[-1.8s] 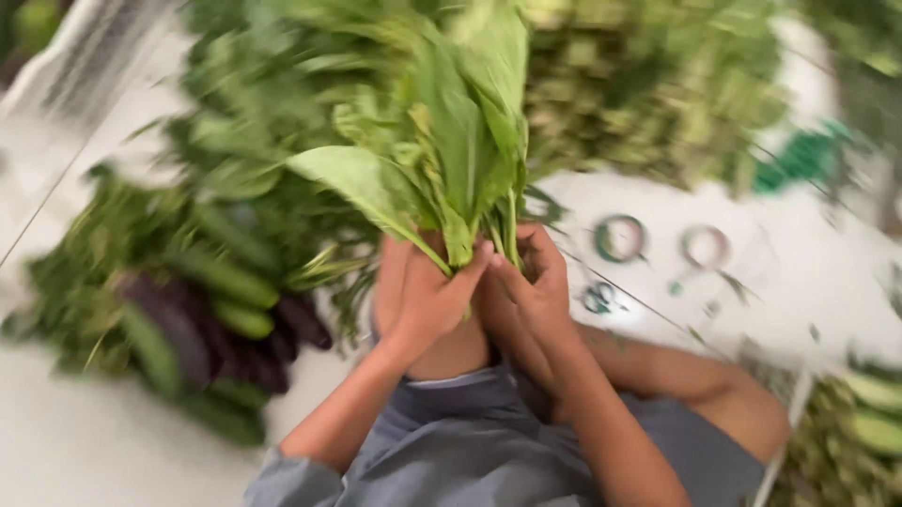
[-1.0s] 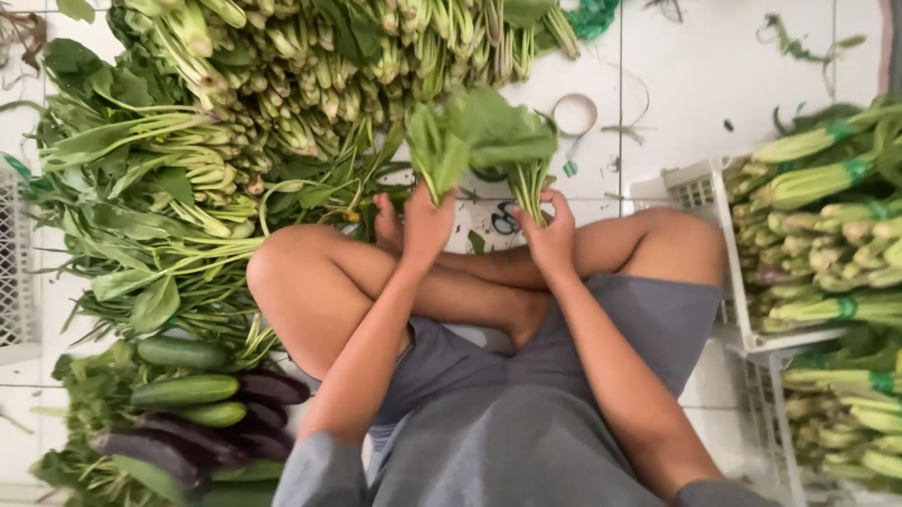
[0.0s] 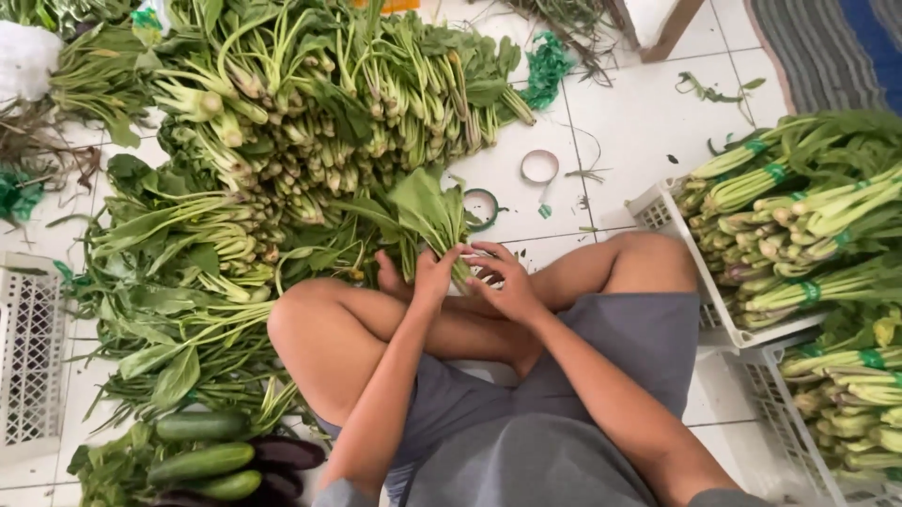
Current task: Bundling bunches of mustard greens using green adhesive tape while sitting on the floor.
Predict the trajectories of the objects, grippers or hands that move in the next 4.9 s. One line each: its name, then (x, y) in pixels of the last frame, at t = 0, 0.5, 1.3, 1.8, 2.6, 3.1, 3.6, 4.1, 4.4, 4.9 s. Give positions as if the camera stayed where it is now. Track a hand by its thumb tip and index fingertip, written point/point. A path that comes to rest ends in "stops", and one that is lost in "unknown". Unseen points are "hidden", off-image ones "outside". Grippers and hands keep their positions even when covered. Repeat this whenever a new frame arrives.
small bunch of mustard greens: (440, 225) (490, 254) (417, 216) (415, 218) (432, 222) (429, 224) (446, 222) (417, 223) (413, 220) (423, 226)
roll of green printed tape: (478, 210) (478, 210) (478, 210) (483, 217) (502, 240) (506, 241) (494, 252) (478, 253) stops
left hand: (462, 243)/(458, 241) (497, 277)/(491, 279) (446, 243)/(440, 243) (441, 245)/(433, 242) (474, 264)/(458, 250) (458, 257)/(450, 252) (476, 263)/(459, 240) (460, 244)/(441, 242) (457, 248)/(439, 248) (470, 258)/(448, 252)
right hand: (462, 280)/(465, 260) (516, 233)/(506, 224) (477, 259)/(475, 226) (482, 235)/(482, 229) (519, 239)/(508, 249) (524, 240)/(511, 247) (513, 246)/(503, 230) (494, 255)/(483, 247) (508, 243)/(487, 246) (510, 248)/(495, 244)

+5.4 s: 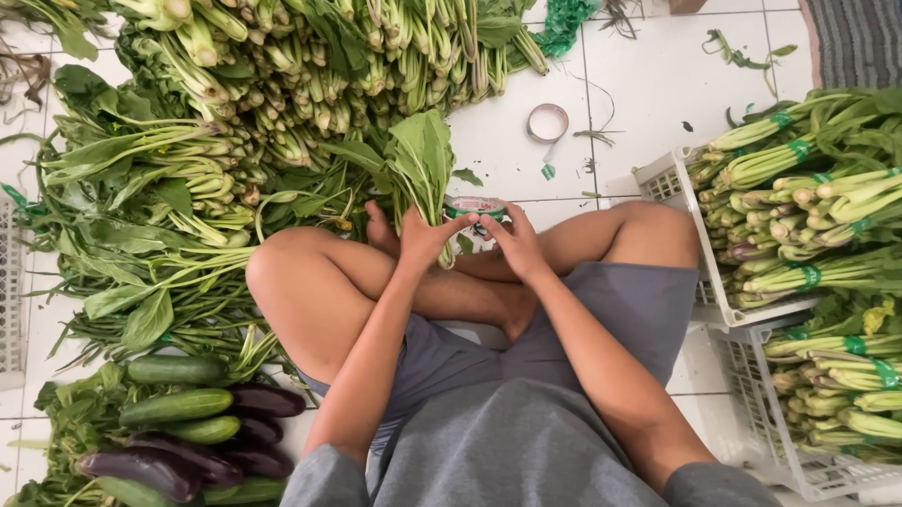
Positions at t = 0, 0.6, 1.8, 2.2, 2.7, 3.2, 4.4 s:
small bunch of mustard greens: (424, 176) (418, 173) (452, 177) (414, 177) (430, 185) (441, 192) (430, 192)
roll of green printed tape: (475, 208) (472, 213) (495, 236) (466, 239) (471, 244) (480, 248) (468, 239)
left hand: (482, 216)/(448, 209) (452, 204)/(445, 196) (481, 227)/(468, 212) (463, 225)/(441, 224) (461, 222)/(448, 235) (479, 231)/(449, 223) (456, 220)/(450, 220)
right hand: (483, 218)/(493, 203) (467, 243)/(495, 190) (512, 231)/(519, 219) (484, 251)/(499, 258) (473, 251)/(486, 237) (478, 266)/(500, 270) (473, 224)/(483, 222)

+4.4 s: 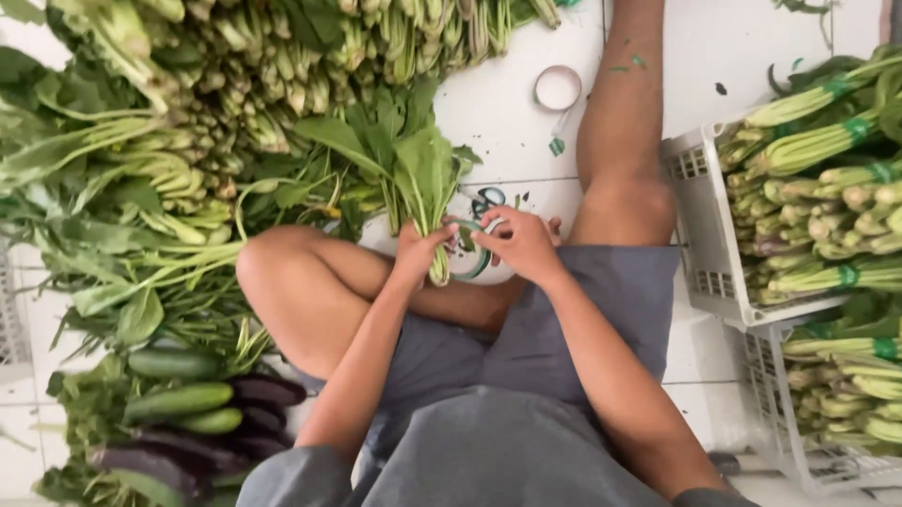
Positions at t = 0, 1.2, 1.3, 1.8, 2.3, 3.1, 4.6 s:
small bunch of mustard greens: (426, 194) (408, 243) (403, 240) (386, 246) (380, 236) (424, 229) (431, 230)
roll of green printed tape: (467, 249) (454, 291) (452, 291) (438, 300) (438, 295) (475, 275) (483, 255)
left hand: (455, 226)/(448, 224) (444, 276)/(425, 275) (443, 278)/(425, 276) (425, 280)/(409, 277) (425, 276)/(406, 271) (455, 264)/(443, 270) (482, 289)/(465, 266)
right hand: (471, 238)/(482, 234) (460, 293)/(467, 278) (454, 294)/(463, 284) (429, 294)/(446, 300) (435, 295)/(448, 291) (492, 280)/(491, 271) (471, 276)/(495, 256)

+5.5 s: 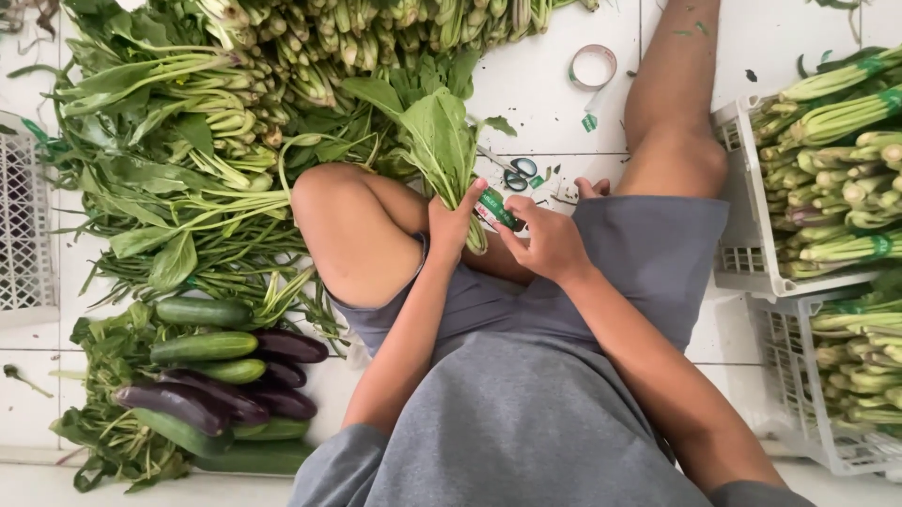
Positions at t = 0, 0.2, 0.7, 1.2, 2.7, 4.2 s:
right hand: (500, 226)/(509, 206) (500, 226)/(508, 207) (503, 217)/(506, 210) (504, 216)/(512, 214) (540, 196)/(531, 189) (548, 196)/(548, 201)

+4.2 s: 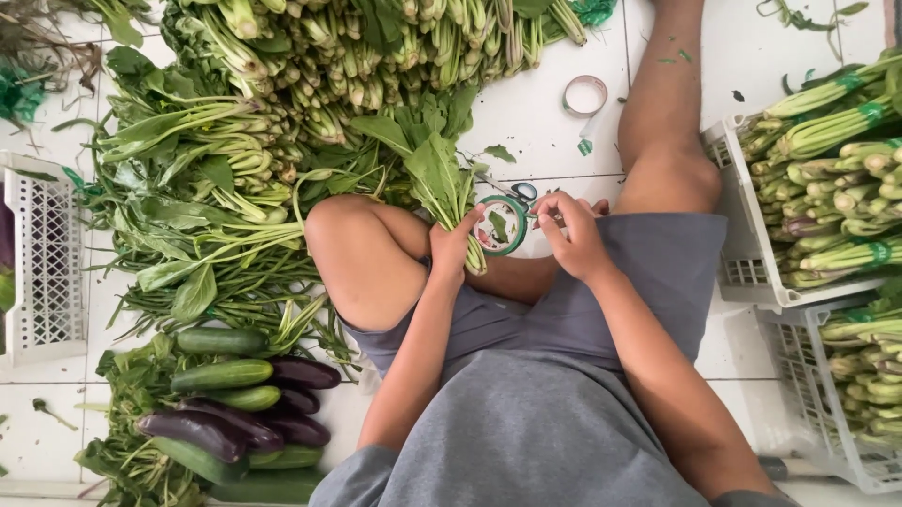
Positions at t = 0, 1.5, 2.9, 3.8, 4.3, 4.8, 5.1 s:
small bunch of mustard greens: (444, 194) (434, 177) (451, 216) (453, 214) (453, 215) (451, 207) (459, 199)
roll of green printed tape: (498, 225) (524, 233) (511, 259) (513, 266) (513, 265) (505, 261) (501, 259)
left hand: (478, 209)/(468, 217) (455, 208)/(450, 197) (516, 236)/(507, 218) (524, 243)/(502, 210) (520, 240)/(494, 207) (507, 232)/(489, 206) (504, 229)/(491, 205)
right hand: (540, 215)/(541, 221) (531, 222)/(538, 226) (514, 219)/(522, 220) (511, 220)/(521, 219) (509, 219)/(513, 219) (517, 224)/(514, 204) (507, 223)/(513, 210)

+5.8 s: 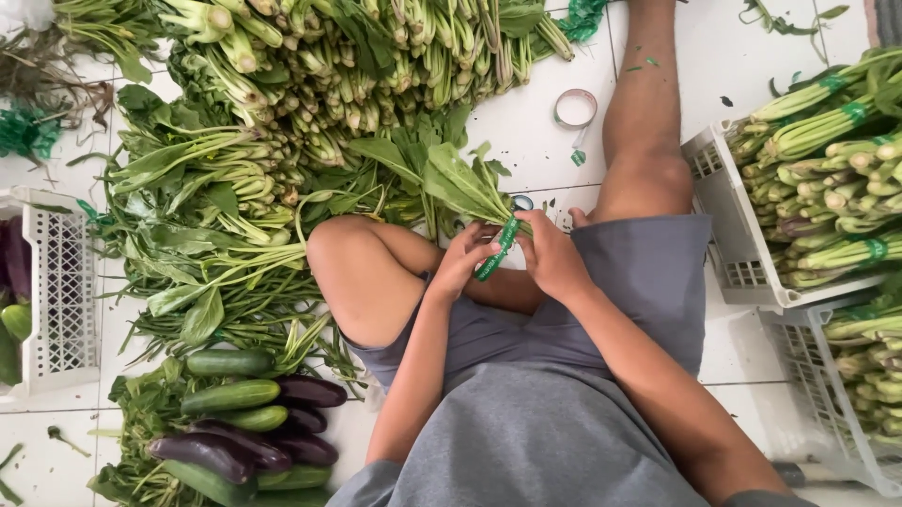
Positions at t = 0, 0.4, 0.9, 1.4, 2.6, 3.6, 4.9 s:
small bunch of mustard greens: (472, 190) (476, 183) (482, 174) (482, 176) (461, 191) (470, 192) (479, 188)
roll of green printed tape: (492, 259) (492, 257) (489, 254) (490, 252) (496, 218) (523, 220) (525, 214)
left hand: (499, 249)/(496, 228) (500, 247)/(494, 217) (497, 241)/(495, 216) (496, 240)/(497, 218) (483, 224)/(483, 228) (484, 229)/(484, 233) (494, 235)/(479, 225)
right hand: (518, 237)/(517, 217) (516, 225)/(518, 207) (523, 226)/(522, 214) (522, 226)/(515, 216) (482, 263)/(488, 226) (505, 218)/(540, 206) (522, 205)/(548, 201)

